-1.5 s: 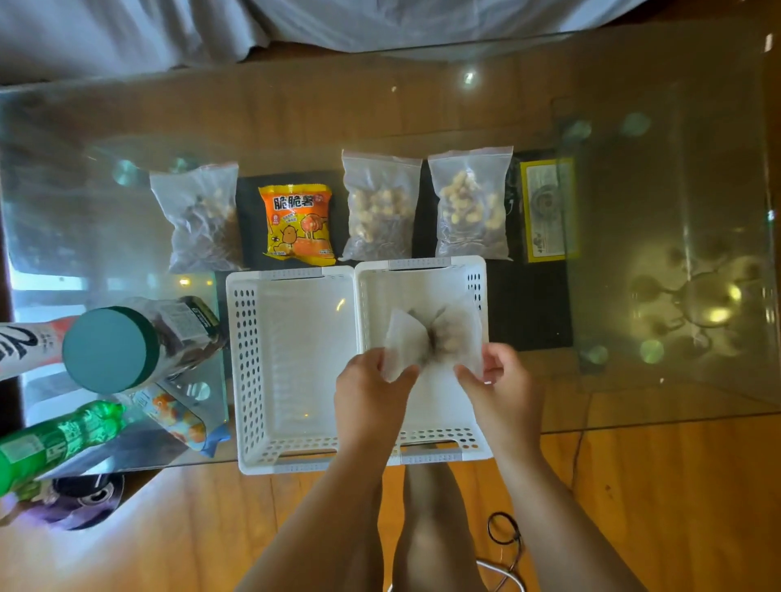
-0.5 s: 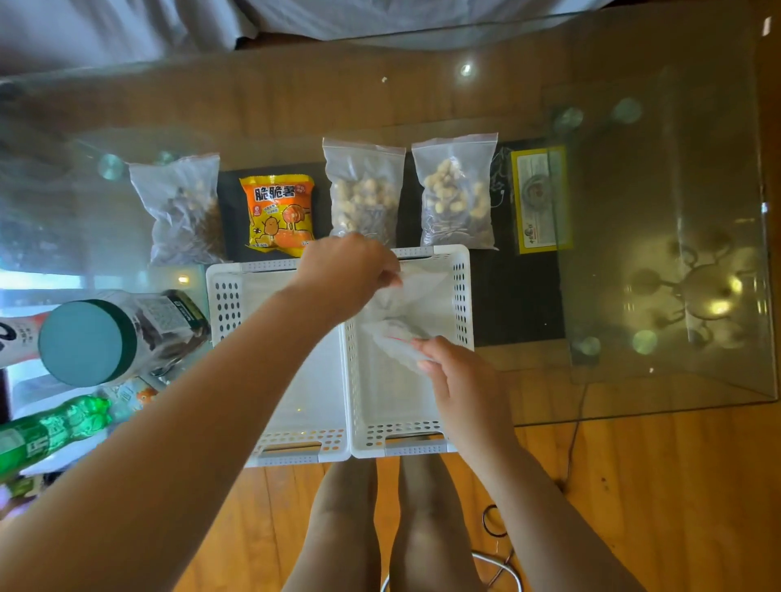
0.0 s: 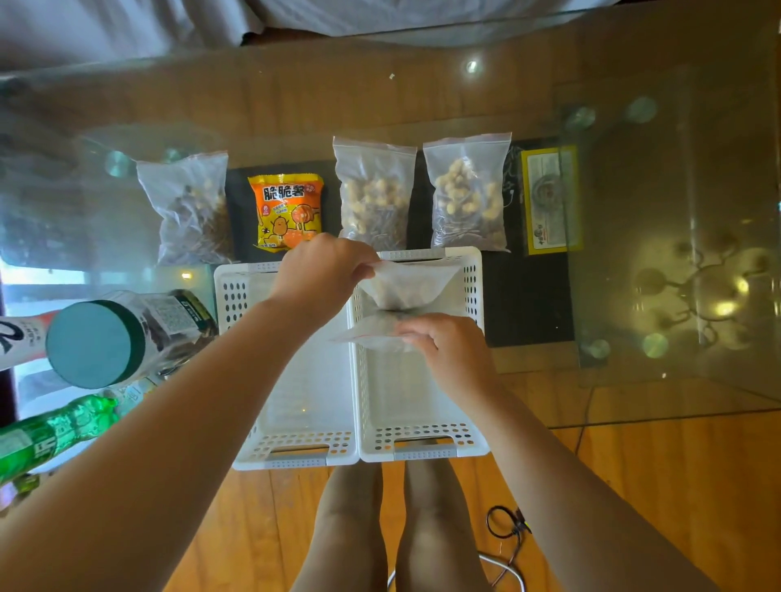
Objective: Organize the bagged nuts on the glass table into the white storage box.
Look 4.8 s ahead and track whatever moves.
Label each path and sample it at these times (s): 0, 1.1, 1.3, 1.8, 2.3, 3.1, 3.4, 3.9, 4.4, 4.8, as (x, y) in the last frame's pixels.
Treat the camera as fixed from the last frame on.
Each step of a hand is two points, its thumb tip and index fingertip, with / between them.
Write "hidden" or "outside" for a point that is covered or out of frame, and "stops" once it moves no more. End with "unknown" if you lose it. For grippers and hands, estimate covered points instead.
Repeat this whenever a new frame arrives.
clear zip bag of nuts: (373, 195) (373, 195) (373, 195) (376, 206) (397, 158) (383, 183) (399, 188) (390, 179) (388, 163) (429, 342)
clear zip bag of nuts: (469, 194) (469, 194) (469, 194) (469, 205) (487, 196) (484, 199) (479, 198) (483, 203) (510, 206) (561, 280)
left hand: (370, 261)/(375, 255) (324, 229)/(348, 211) (339, 169)/(362, 148) (371, 148)/(374, 131) (395, 168)/(398, 150) (366, 151)/(369, 159) (386, 163)/(382, 168) (386, 163)/(379, 165) (353, 134)/(376, 122) (370, 343)/(410, 308)
right hand: (407, 326)/(392, 323) (457, 295)/(448, 253) (478, 196)/(465, 172) (477, 143)/(468, 126) (492, 181)/(485, 172) (500, 186)/(498, 206) (498, 182)/(495, 180) (497, 197)/(496, 187) (544, 197)/(538, 184) (634, 285)/(612, 266)

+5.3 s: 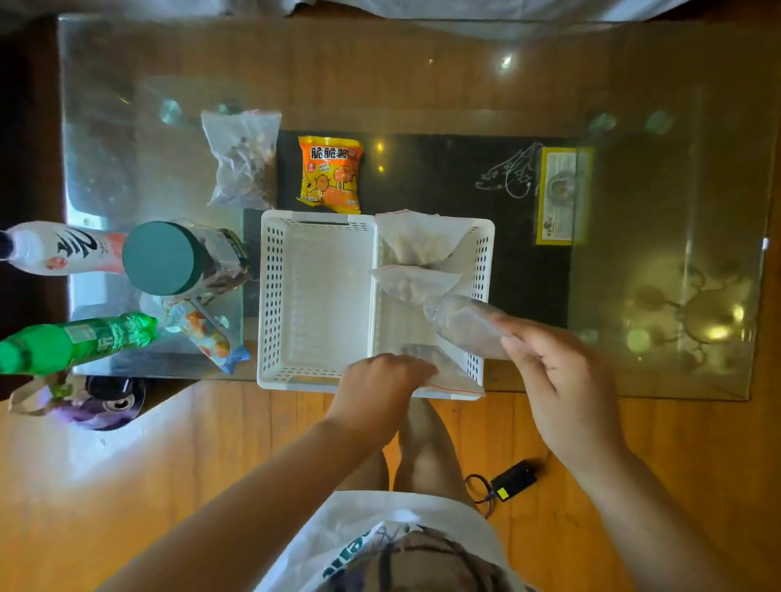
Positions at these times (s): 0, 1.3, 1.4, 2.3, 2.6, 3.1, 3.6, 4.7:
clear zip bag of nuts: (439, 370) (395, 354) (409, 352) stops
clear zip bag of nuts: (469, 325) (411, 319) stops
clear zip bag of dark nuts: (243, 159) (243, 159) (243, 159) (243, 159) (243, 163) (253, 174) (226, 164) (313, 166)
left hand: (401, 378)/(442, 357) (376, 320)/(382, 324) (359, 315)/(367, 312) (179, 214)/(172, 196) (182, 212)/(193, 226) (185, 216)/(194, 235) (186, 214)/(194, 233) (183, 205)/(188, 205)
right hand: (509, 337)/(491, 308) (401, 375)/(391, 326) (396, 359)/(394, 301) (272, 219)/(280, 204) (229, 134)/(234, 115) (241, 128)/(246, 137) (218, 151)/(230, 155) (319, 147)/(317, 143)

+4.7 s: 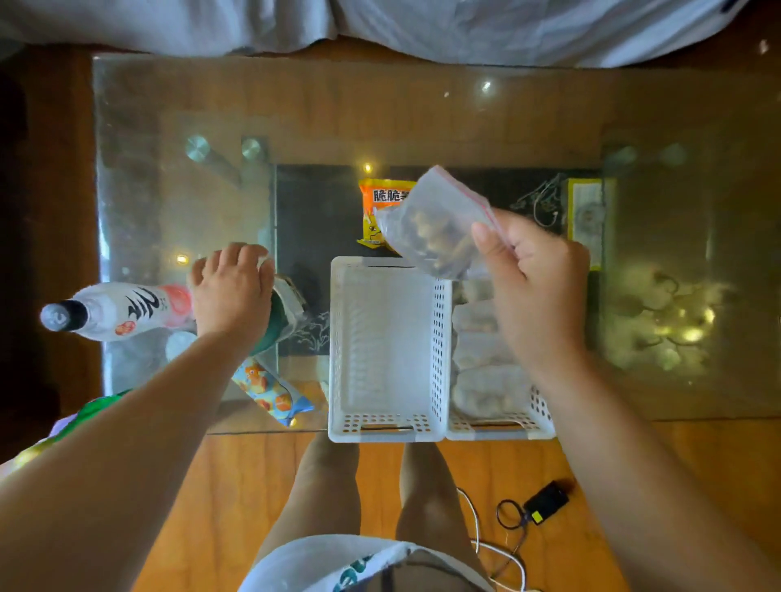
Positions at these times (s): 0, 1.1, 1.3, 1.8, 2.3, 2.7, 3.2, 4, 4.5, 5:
clear zip bag of nuts: (476, 316) (476, 316) (476, 316) (476, 316) (476, 316) (476, 316) (476, 316) (490, 322) (507, 320) (472, 328)
clear zip bag of nuts: (483, 350) hidden hidden hidden (509, 362) (493, 355) (483, 357) stops
clear zip bag of dark nuts: (439, 227) (599, 356) (570, 351) (555, 353) (551, 354) (575, 357) (565, 361) stops
left hand: (262, 259)/(261, 256) (519, 368)/(529, 341) (502, 363)/(520, 339) (514, 368)/(515, 356) (522, 374)/(524, 369) (487, 399)/(487, 368) (445, 358)/(417, 335) (437, 350)/(431, 315) (467, 306)/(463, 298) (274, 399)/(274, 386)
right hand: (482, 219)/(464, 210) (635, 363)/(608, 360) (598, 352)/(575, 350) (568, 356)/(568, 386) (584, 360)/(570, 380) (595, 370)/(588, 354) (500, 358)/(507, 334) (514, 311)/(511, 312) (546, 309)/(540, 303) (402, 237)/(397, 218)

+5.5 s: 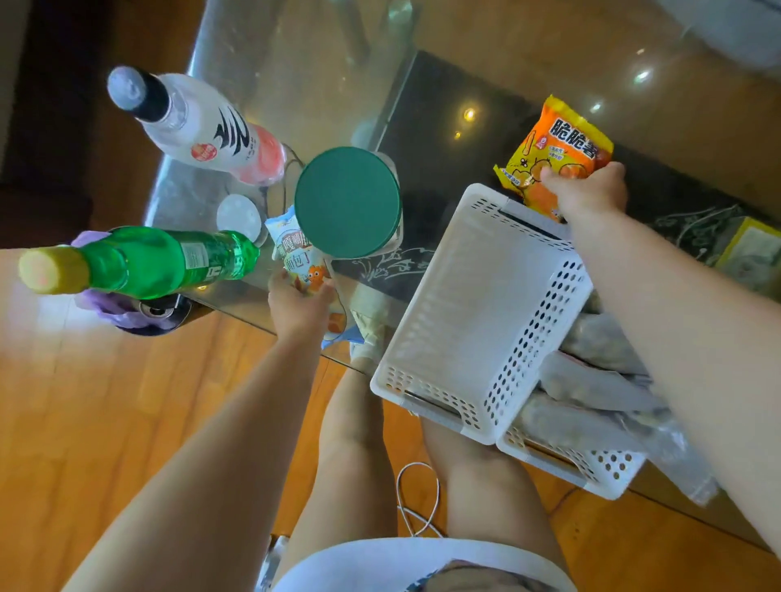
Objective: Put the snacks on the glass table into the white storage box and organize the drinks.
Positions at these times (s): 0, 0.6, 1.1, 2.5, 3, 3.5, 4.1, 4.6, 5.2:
orange and yellow snack packet: (555, 159) (578, 221) (513, 341) (495, 339) stops
blue and white snack packet: (307, 271) (283, 322) (460, 303) (454, 295) (451, 304) (410, 330) stops
clear jar with dark green lid: (349, 204) (349, 204) (349, 204) (349, 204) (349, 204) (349, 204) (342, 198) (308, 263) (310, 307)
green soda bottle with yellow cap: (149, 261) (149, 261) (149, 261) (149, 261) (149, 261) (149, 261) (175, 250) (155, 251) (164, 261)
left hand: (328, 277)/(293, 269) (299, 339)/(265, 314) (463, 339)/(438, 286) (442, 359)/(449, 307) (438, 359)/(443, 317) (155, 273)/(163, 215) (131, 264)/(144, 208) (79, 274)/(145, 218) (91, 268)/(152, 221)
right hand: (543, 166)/(591, 166) (548, 239)/(614, 215) (490, 360)/(548, 338) (448, 362)/(495, 323) (461, 357)/(495, 315) (386, 295)/(422, 221) (289, 219)/(389, 139) (293, 319)/(306, 216) (227, 244)/(262, 166)

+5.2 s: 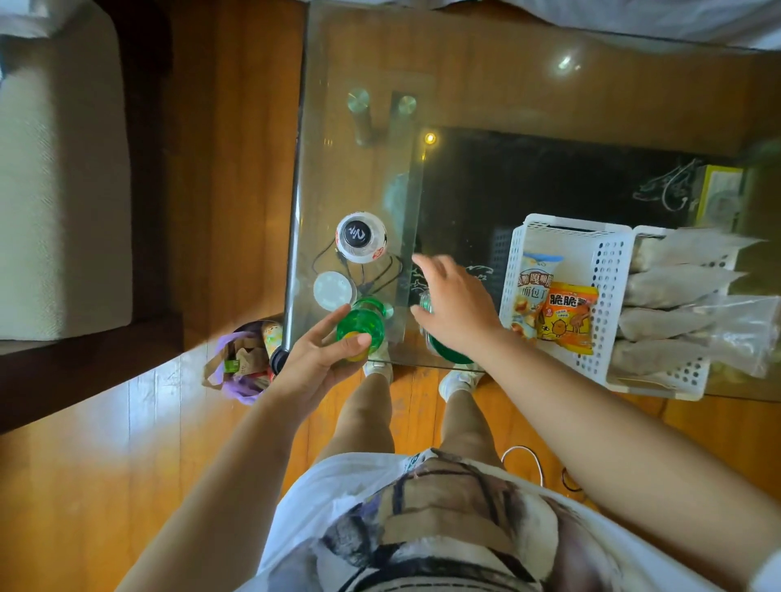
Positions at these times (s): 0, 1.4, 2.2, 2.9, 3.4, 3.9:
clear jar with dark green lid: (447, 336) (447, 336) (447, 336) (459, 327) (462, 321) (462, 320)
green soda bottle with yellow cap: (361, 330) (439, 266) (455, 268) stops
white and pink bottle with black cap: (361, 237) (484, 267) (497, 270) stops
left hand: (367, 340)/(357, 305) (456, 254)/(433, 244) (473, 253)/(445, 245) (451, 320)/(431, 315) (457, 324)/(436, 295) (458, 317)/(433, 297)
right hand: (410, 304)/(415, 251) (505, 278)/(496, 254) (501, 283)/(505, 245) (478, 310)/(519, 276) (492, 279)/(497, 247) (491, 289)/(512, 239)

